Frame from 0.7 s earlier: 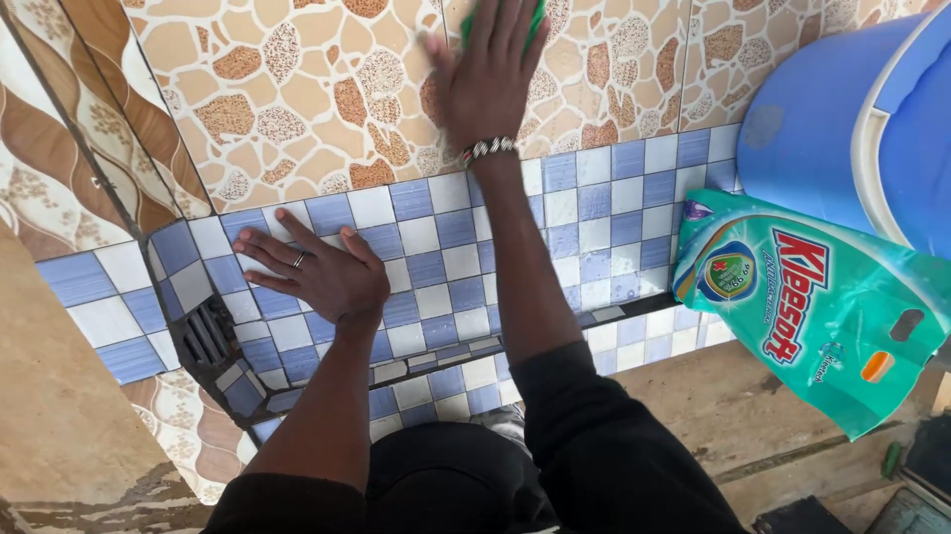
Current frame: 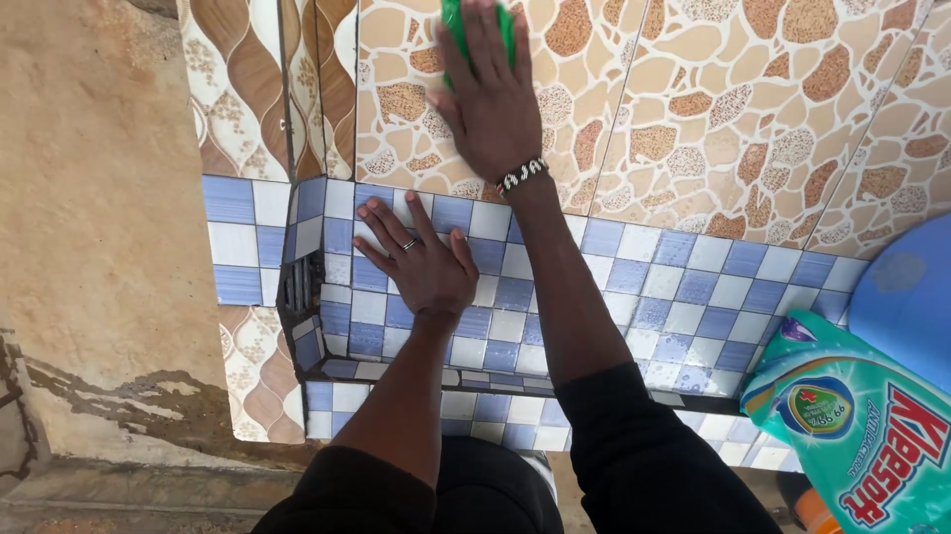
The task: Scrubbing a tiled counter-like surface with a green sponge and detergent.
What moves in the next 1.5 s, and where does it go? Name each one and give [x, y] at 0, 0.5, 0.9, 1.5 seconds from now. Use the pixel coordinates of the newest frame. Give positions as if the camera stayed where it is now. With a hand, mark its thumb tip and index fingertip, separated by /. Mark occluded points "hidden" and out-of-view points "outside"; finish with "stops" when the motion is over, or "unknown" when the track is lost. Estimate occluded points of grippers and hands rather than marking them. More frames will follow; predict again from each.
green sponge: [475, 37] [377, 100] [370, 128] hidden
right hand: [444, 80]/[459, 26] [407, 125]/[355, 89] [392, 149]/[349, 128] unknown

